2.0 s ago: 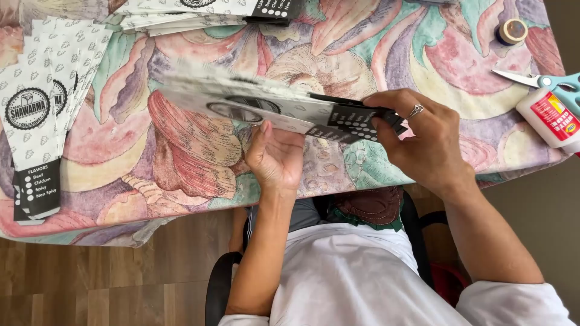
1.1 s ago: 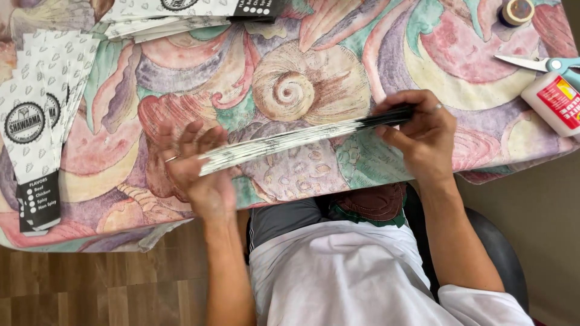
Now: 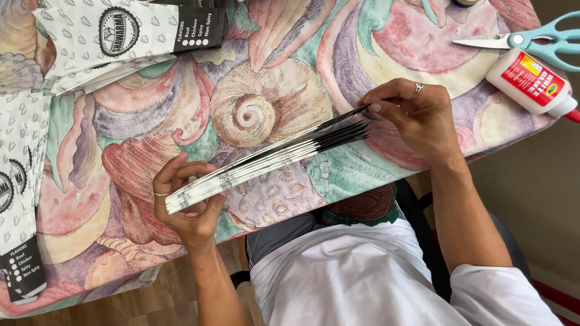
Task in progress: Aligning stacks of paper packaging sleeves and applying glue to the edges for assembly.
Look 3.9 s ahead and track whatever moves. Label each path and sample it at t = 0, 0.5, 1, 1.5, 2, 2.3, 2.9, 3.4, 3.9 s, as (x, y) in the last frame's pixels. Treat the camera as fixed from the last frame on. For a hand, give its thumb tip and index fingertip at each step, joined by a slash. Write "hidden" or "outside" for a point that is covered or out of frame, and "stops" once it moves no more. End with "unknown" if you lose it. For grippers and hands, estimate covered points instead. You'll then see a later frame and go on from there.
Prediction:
right hand: (363, 107)/(361, 102) (354, 121)/(353, 109) (368, 123)/(363, 113) (374, 124)/(369, 116) (367, 143)/(369, 138) (370, 136)/(373, 128) (359, 143)/(364, 134) (369, 128)/(367, 124) (368, 134)/(368, 135)

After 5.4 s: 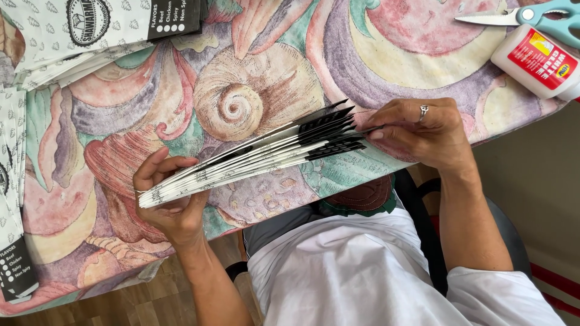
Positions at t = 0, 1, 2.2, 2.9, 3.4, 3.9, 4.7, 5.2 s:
stack of shawarma paper sleeves: (252, 160) (248, 160) (250, 156) (249, 163) (254, 165) (258, 171) outside hidden
left hand: (212, 175)/(163, 151) (209, 178)/(162, 151) (212, 174)/(163, 150) (209, 175)/(166, 155) (213, 177)/(168, 152) (211, 179)/(178, 159) (411, 300)/(359, 291) outside
right hand: (371, 132)/(370, 129) (378, 146)/(361, 124) (360, 133)/(363, 135) (344, 142)/(342, 99) (342, 152)/(361, 74) (359, 139)/(354, 127) (389, 250)/(418, 239) outside

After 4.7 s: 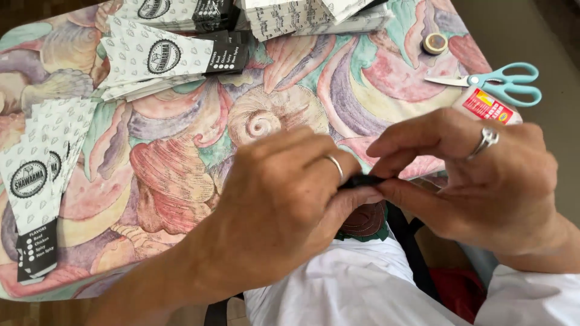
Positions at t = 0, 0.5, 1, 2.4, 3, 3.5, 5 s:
stack of shawarma paper sleeves: (361, 183) (311, 304) (274, 259) (233, 189) (194, 46) (149, 71) hidden
shawarma paper sleeve: (32, 195) (32, 195) (32, 195) (32, 195) (38, 189) (157, 173) (307, 120)
shawarma paper sleeve: hidden hidden hidden hidden hidden (108, 173) (240, 155)
left hand: (383, 195)/(352, 175) (357, 246)/(344, 243) (294, 231)/(298, 234) (221, 201)/(205, 182) (33, 200)/(5, 181) (159, 190)/(145, 172) (331, 192)/(329, 189)
right hand: (371, 169)/(385, 150) (356, 248)/(350, 233) (364, 209)/(351, 210) (313, 158)/(306, 151) (228, 18)/(225, 4) (191, 167)/(170, 156) (337, 187)/(338, 187)

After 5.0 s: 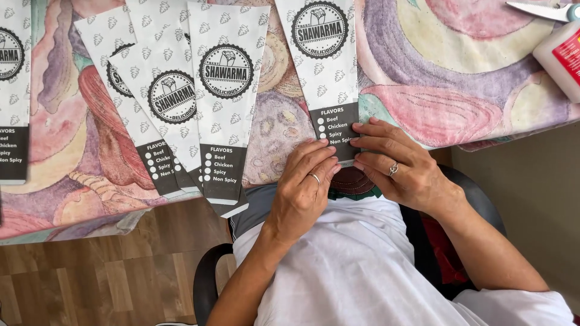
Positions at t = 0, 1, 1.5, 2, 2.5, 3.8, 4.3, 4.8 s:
shawarma paper sleeve: (324, 63) (380, 49) (475, 35) (475, 35) (475, 35) (489, 40) (472, 40) (472, 40)
shawarma paper sleeve: (225, 104) (226, 101) (348, 64) (345, 57) (349, 55) (423, 46) (415, 48) (415, 48)
shawarma paper sleeve: (177, 118) (177, 118) (177, 118) (177, 118) (177, 118) (177, 118) (177, 118) (293, 70)
left hand: (341, 165)/(338, 159) (247, 171)/(256, 133) (344, 134)/(372, 94) (365, 165)/(361, 153) (359, 156)/(357, 152) (417, 136)/(444, 109) (382, 154)/(407, 126) (305, 141)/(314, 104)
right hand: (351, 161)/(352, 161) (392, 139)/(382, 123) (485, 105)/(467, 94) (366, 160)/(371, 148) (370, 152)/(375, 155) (481, 120)/(481, 111) (489, 121)/(495, 110) (345, 159)/(343, 157)

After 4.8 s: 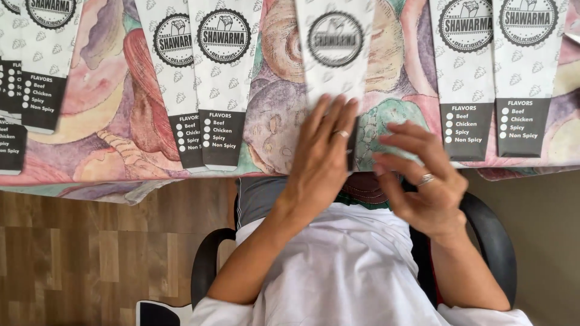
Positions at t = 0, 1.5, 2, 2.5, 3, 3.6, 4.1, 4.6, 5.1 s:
shawarma paper sleeve: (466, 59) (466, 59) (475, 66) (465, 66) stops
shawarma paper sleeve: (333, 68) (349, 69) (420, 61) stops
shawarma paper sleeve: (222, 68) (222, 68) (222, 68) (222, 68) (359, 64) (369, 64) (367, 67) (365, 65) (364, 70)
shawarma paper sleeve: (179, 72) (179, 72) (179, 72) (179, 72) (179, 72) (179, 72) (179, 72) (179, 72) (318, 70)
left hand: (334, 139)/(353, 103) (334, 156)/(347, 145) (398, 151)/(417, 129) (291, 144)/(310, 115) (367, 135)/(378, 105) (357, 167)/(359, 158) (359, 155)/(358, 157) (280, 143)/(290, 124) (323, 156)/(351, 114)
right hand: (378, 162)/(376, 159) (371, 161)/(369, 155) (460, 151)/(466, 140) (434, 152)/(436, 142) (403, 154)/(398, 146) (366, 175)/(371, 159) (375, 160)/(378, 164) (380, 162)/(371, 157) (388, 165)/(364, 154)

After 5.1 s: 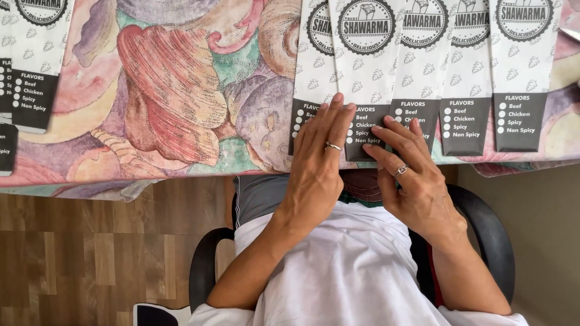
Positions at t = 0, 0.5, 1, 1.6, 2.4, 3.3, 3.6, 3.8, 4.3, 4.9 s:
shawarma paper sleeve: (317, 63) (317, 66) (315, 64) (310, 66) (303, 70) (281, 28) (281, 28) (281, 28) hidden hidden
shawarma paper sleeve: (38, 43) (38, 43) (38, 43) (38, 43) (38, 43) (236, 91) (312, 75) (303, 77) (282, 72) (282, 72)
shawarma paper sleeve: hidden hidden hidden hidden hidden (180, 78) (216, 52) (216, 54) (223, 60) (202, 69)
shawarma paper sleeve: hidden hidden hidden hidden hidden (155, 78) (186, 54) (183, 57) (199, 61) (147, 65)
shawarma paper sleeve: hidden hidden hidden hidden hidden (132, 130) (165, 105) (161, 97) (168, 98) (94, 95)
left hand: (323, 152)/(351, 108) (306, 148)/(311, 131) (318, 163)/(318, 150) (313, 154)/(313, 154) (301, 156)/(307, 152) (231, 140)/(179, 103) (282, 123)/(203, 73) (183, 114)/(170, 87) (215, 137)/(160, 78) (145, 134)/(72, 76)
right hand: (388, 159)/(365, 149) (387, 158)/(366, 147) (332, 175)/(332, 157) (331, 158)/(335, 160) (329, 160)/(319, 134) (327, 160)/(315, 132) (325, 161)/(314, 131) (275, 163)/(272, 138) (236, 156)/(218, 132) (224, 165)/(207, 141)

